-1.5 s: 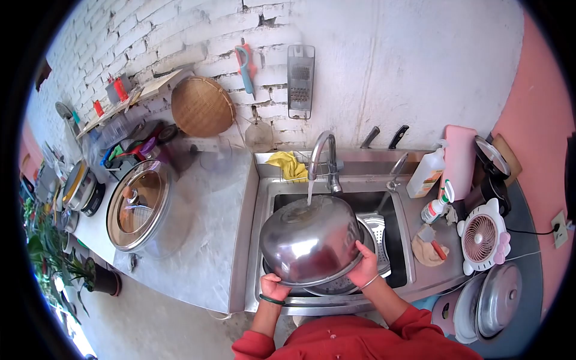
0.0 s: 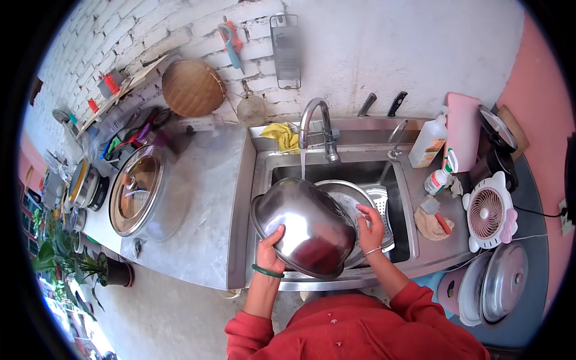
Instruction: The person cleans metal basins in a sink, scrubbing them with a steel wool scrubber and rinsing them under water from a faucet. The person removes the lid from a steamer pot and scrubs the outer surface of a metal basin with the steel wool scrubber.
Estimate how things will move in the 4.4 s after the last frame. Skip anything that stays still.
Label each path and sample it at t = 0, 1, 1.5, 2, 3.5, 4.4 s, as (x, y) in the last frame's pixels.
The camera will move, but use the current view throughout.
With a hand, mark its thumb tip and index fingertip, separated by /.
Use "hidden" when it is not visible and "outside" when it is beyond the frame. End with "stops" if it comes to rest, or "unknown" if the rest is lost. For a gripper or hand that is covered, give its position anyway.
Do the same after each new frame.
deep stainless steel basin: (304, 229) (300, 209) (301, 206) (304, 205) (302, 188) (309, 179)
left hand: (282, 227)/(285, 220) (287, 194)/(292, 192) (289, 191)/(294, 189) (287, 190)/(294, 188) (264, 188)/(276, 182) (283, 167)/(295, 162)
right hand: (360, 215)/(359, 209) (325, 196)/(318, 192) (325, 193)/(319, 190) (336, 188)/(329, 185) (343, 172)/(337, 165) (336, 174)/(335, 159)

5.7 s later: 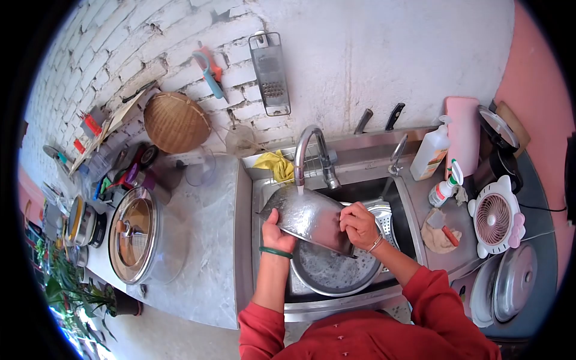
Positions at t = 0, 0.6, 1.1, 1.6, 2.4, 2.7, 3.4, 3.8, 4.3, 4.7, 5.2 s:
deep stainless steel basin: (308, 220) (306, 245) (303, 258) (311, 264) (296, 261) (296, 263) (294, 260) (291, 259) (295, 254) stops
left hand: (275, 208)/(289, 201) (271, 239)/(284, 232) (282, 287)/(281, 275) (304, 300)/(301, 292) (290, 308)/(281, 288) (288, 305)/(282, 291) (290, 304)/(283, 291) (288, 300)/(282, 287) (285, 276)/(279, 267) (274, 288)/(269, 275) (268, 282)/(264, 273)
right hand: (349, 223)/(347, 226) (366, 230)/(360, 229) (346, 225)/(333, 232) (313, 255)/(301, 238) (314, 255)/(326, 213) (311, 257)/(324, 215) (311, 253)/(323, 214) (319, 241)/(321, 213) (292, 256)/(282, 238) (311, 215)/(306, 207) (301, 232)/(303, 207)

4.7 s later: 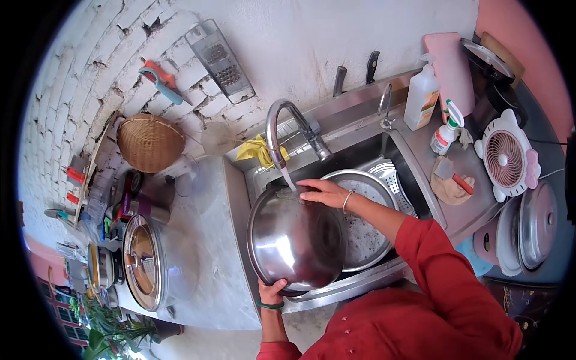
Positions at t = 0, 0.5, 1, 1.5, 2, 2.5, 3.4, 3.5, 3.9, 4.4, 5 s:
deep stainless steel basin: (296, 239) (295, 239) (299, 237) (300, 235) (301, 234) (298, 230) (291, 228) (295, 227) (321, 231) (330, 233) (295, 235)
left hand: (285, 281)/(277, 268) (278, 276)/(272, 267) (280, 272)/(276, 264) (281, 271)/(276, 263) (282, 270)/(277, 262) (284, 256)/(280, 250) (278, 267)/(269, 256) (291, 265)/(286, 258) (349, 271)/(340, 272) (354, 281)/(354, 279) (280, 315)/(272, 308)
right hand: (304, 196)/(299, 187) (296, 217)/(295, 189) (300, 210)/(299, 187) (301, 209)/(301, 185) (302, 208)/(302, 185) (291, 200)/(286, 186) (342, 220)/(322, 231) (339, 234)/(320, 247) (361, 233)/(362, 221) (368, 260)/(364, 258) (347, 266)/(339, 271)

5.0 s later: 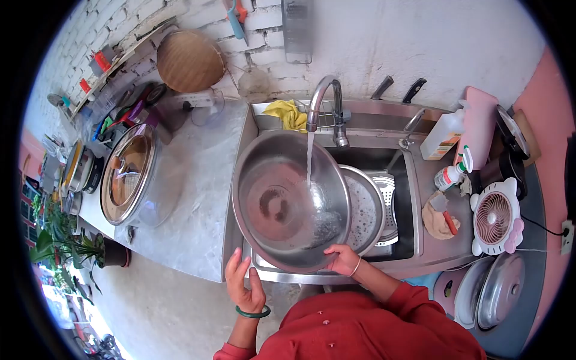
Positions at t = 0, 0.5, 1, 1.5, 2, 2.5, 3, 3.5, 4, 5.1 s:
deep stainless steel basin: (292, 202) (304, 206) (288, 221) (306, 202) (300, 206) (299, 186) (291, 189) (253, 167) (116, 185) (121, 174)
left hand: (253, 270)/(251, 258) (255, 264)/(245, 249) (249, 259)/(233, 240) (286, 288)/(272, 265) (268, 259)/(279, 251) (267, 236)/(273, 227) (238, 236)/(244, 227) (179, 229)/(203, 233) (95, 230)/(110, 234) (102, 208)/(114, 212)
right hand: (328, 249)/(318, 252) (343, 249)/(341, 249) (333, 266)/(318, 275) (301, 264)/(286, 274) (300, 297)/(272, 317) (355, 230)/(331, 226) (392, 179)/(368, 172) (354, 161)/(337, 155) (171, 163)/(167, 164) (151, 160)/(159, 184)

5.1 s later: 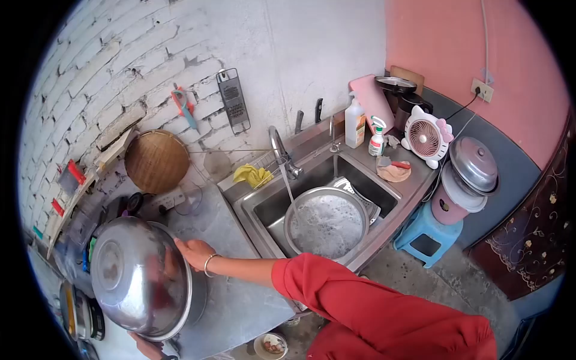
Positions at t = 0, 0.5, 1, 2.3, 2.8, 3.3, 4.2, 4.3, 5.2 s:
deep stainless steel basin: (140, 278) (152, 277) (165, 275) hidden hidden hidden hidden hidden (125, 258)
domed metal lid with knob: (474, 164) (474, 164) (474, 164) (474, 164) (474, 164) (493, 169) (523, 178) (525, 186) (485, 182)
wide shallow steel basin: (469, 180) (469, 180) (469, 180) (469, 180) (469, 180) (469, 180) (469, 180) (469, 176) (446, 178)
round perforated steamer plate: hidden hidden hidden hidden hidden hidden (479, 167) (479, 167) (466, 164)

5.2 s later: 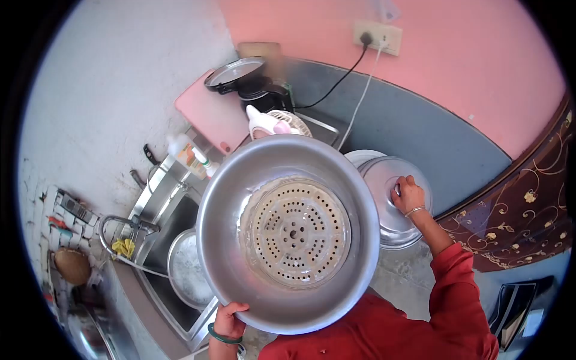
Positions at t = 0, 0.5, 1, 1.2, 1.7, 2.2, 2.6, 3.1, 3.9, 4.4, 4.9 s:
domed metal lid with knob: (394, 200) (366, 195) (359, 187) (359, 187) (359, 187) (359, 187) (359, 187) (359, 187) (359, 187) hidden hidden
wide shallow steel basin: (288, 232) (168, 283) (156, 297) (161, 298) (174, 281) (182, 270) (169, 280) (159, 279) (173, 282) (176, 285) (166, 292)
round perforated steamer plate: (295, 233) hidden hidden hidden hidden hidden hidden hidden (150, 279) stops
left hand: (246, 308)/(246, 289) (185, 342)/(201, 328) (174, 343)/(183, 335) (172, 341)/(179, 334) (159, 312)/(168, 310) (183, 314)/(188, 309) (157, 296)/(145, 296) (162, 300)/(146, 301) (186, 309)/(167, 314) (188, 309)/(171, 317) (178, 320)/(160, 324)
right hand: (396, 192)/(401, 184) (374, 185)/(377, 175) (270, 239)/(267, 230) (185, 278)/(177, 268) (124, 276)/(129, 264) (149, 256)/(161, 259) (145, 267)/(156, 274) (136, 262)/(143, 269) (144, 244)/(138, 240) (139, 237)/(138, 238) (181, 260)/(180, 260)

